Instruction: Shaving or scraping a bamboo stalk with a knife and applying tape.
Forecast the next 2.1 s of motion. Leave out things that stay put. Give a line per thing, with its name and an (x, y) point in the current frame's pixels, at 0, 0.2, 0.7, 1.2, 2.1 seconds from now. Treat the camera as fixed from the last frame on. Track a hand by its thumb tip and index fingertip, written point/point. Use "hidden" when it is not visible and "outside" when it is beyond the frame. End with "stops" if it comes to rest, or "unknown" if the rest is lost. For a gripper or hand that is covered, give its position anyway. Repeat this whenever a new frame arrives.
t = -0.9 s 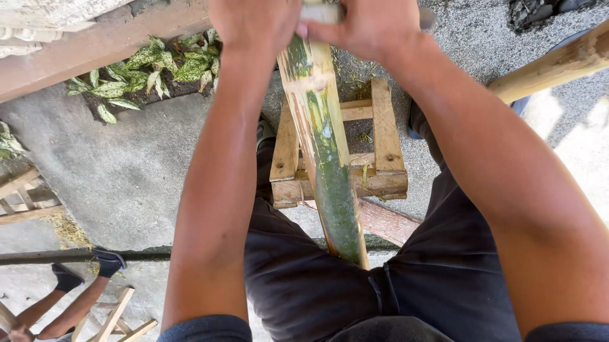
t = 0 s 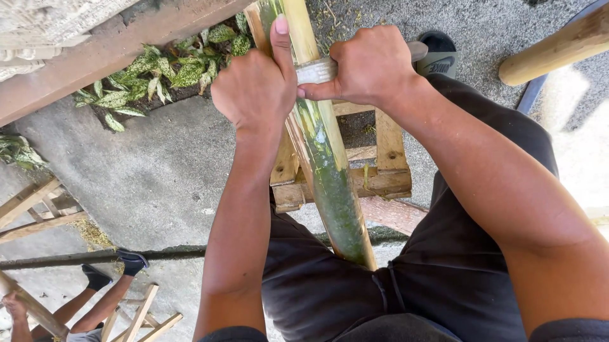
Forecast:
knife with tape-wrapped blade: (317, 71) (315, 64) (314, 42) (316, 54) (319, 74)
left hand: (283, 30)/(272, 85) (281, 19)/(266, 63) outside/(237, 3) unknown
right hand: (305, 99)/(355, 73) (303, 92)/(356, 67) (301, 71)/(348, 42) unknown

